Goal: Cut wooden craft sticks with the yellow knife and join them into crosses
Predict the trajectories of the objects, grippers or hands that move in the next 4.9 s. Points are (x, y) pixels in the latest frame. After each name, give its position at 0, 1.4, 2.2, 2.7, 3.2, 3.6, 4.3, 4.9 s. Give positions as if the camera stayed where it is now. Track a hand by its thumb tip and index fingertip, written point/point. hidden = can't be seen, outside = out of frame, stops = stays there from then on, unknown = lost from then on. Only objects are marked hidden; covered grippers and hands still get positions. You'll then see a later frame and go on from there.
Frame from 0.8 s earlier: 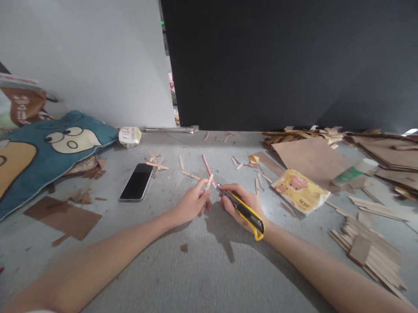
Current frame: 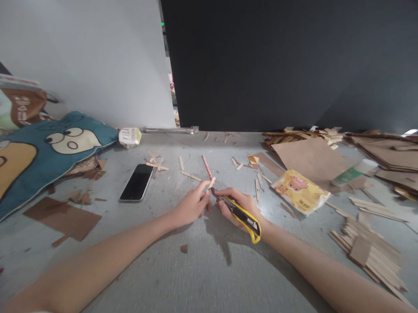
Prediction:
yellow and black utility knife: (240, 215) (247, 201) (247, 194) (247, 194) (240, 207) (234, 213) (236, 215) (237, 217)
right hand: (219, 203)/(216, 197) (223, 193)/(219, 190) (224, 188)/(218, 185) (226, 188)/(219, 184) (221, 197)/(216, 191) (220, 201)/(214, 195) stops

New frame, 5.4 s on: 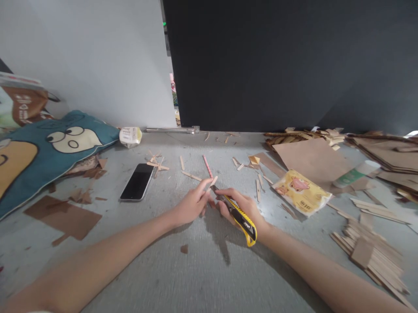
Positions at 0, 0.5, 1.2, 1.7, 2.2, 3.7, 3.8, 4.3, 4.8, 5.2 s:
yellow and black utility knife: (237, 217) (250, 196) (251, 192) (251, 191) (238, 209) stops
left hand: (213, 191)/(216, 182) (212, 189)/(215, 184) (214, 189)/(209, 197) (215, 191)/(215, 200) (211, 186)/(213, 193) (210, 186)/(209, 195) (208, 184)/(208, 193) (208, 181)/(210, 186) (210, 182)/(212, 185) (210, 184)/(211, 188)
right hand: (221, 203)/(216, 196) (229, 189)/(221, 188) (233, 181)/(227, 180) (238, 182)/(236, 176) (225, 201)/(225, 192) (224, 201)/(220, 195) (226, 203)/(222, 196) (226, 199)/(219, 190) stops

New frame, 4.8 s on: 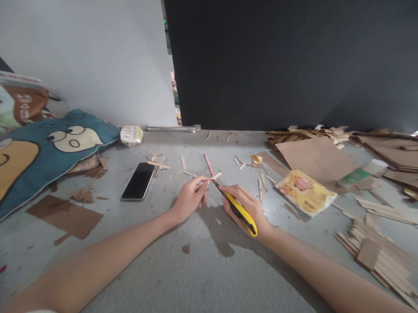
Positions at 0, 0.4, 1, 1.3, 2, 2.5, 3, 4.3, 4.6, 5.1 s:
yellow and black utility knife: (238, 210) (238, 210) (239, 210) (244, 211) (246, 219) (241, 209) (240, 210) (239, 208) (238, 209) (239, 211)
wooden craft stick: (214, 177) (215, 179) (215, 182) (213, 186) (212, 182) stops
left hand: (212, 181)/(213, 184) (212, 183)/(212, 188) (211, 182)/(210, 191) (210, 183)/(210, 193) (208, 181)/(209, 187) (210, 180)/(212, 185) (210, 180)/(213, 184) (209, 180)/(211, 191) stops
right hand: (226, 200)/(218, 190) (226, 200)/(218, 190) (225, 200)/(218, 192) (229, 199)/(223, 193) (231, 205)/(224, 201) (227, 198)/(220, 190) stops

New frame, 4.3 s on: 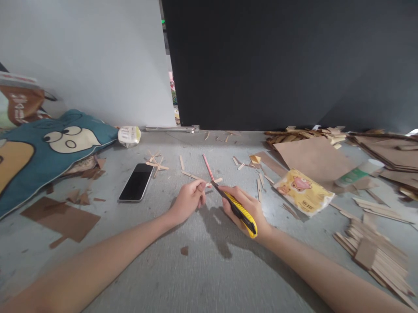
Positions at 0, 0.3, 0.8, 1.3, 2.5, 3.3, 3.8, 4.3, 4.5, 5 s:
yellow and black utility knife: (238, 210) (237, 210) (238, 213) (237, 218) (231, 218) (234, 220) (233, 218) (242, 208) (244, 204) (238, 209)
wooden craft stick: (214, 182) (215, 182) (214, 184) (214, 186) (215, 186) (207, 176) (210, 179) (211, 187) (210, 189) (205, 186)
left hand: (208, 181)/(210, 192) (208, 182)/(209, 193) (211, 186)/(210, 194) (210, 188)/(209, 197) (210, 188)/(205, 198) (206, 179)/(206, 185) (208, 180)/(207, 187) (213, 186)/(207, 191) (215, 186)/(207, 192) (213, 184)/(206, 191)
right hand: (225, 200)/(218, 191) (225, 201)/(218, 191) (224, 203)/(219, 194) (224, 206)/(213, 199) (218, 207)/(212, 207) (221, 207)/(214, 206) (220, 206)/(214, 204) (225, 198)/(223, 190) (226, 195)/(223, 190) (223, 200)/(217, 194)

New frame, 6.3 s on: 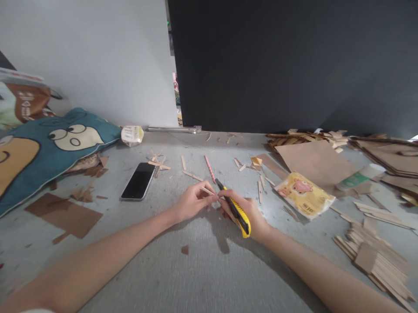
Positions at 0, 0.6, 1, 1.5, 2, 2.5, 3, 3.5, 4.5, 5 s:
yellow and black utility knife: (236, 211) (246, 203) (244, 209) (243, 210) (237, 213) (238, 211) (235, 211) (238, 225) (248, 206) (245, 210)
wooden craft stick: (210, 192) (210, 176) (214, 179) (214, 180) (215, 181) (214, 179) (215, 180) (204, 173) (219, 190) (218, 188)
left hand: (222, 196)/(214, 198) (211, 186)/(206, 196) (212, 185)/(207, 200) (212, 187)/(209, 200) (212, 190)/(207, 202) (212, 188)/(207, 200) (212, 189)/(209, 200) (207, 181)/(207, 191) (216, 193)/(221, 191) (216, 192)/(221, 189)
right hand: (221, 204)/(217, 200) (227, 196)/(224, 187) (227, 199)/(221, 192) (226, 201)/(220, 193) (224, 205)/(216, 194) (224, 204)/(216, 193) (222, 204)/(214, 192) (222, 212)/(214, 197) (229, 199)/(224, 201) (226, 202)/(222, 203)

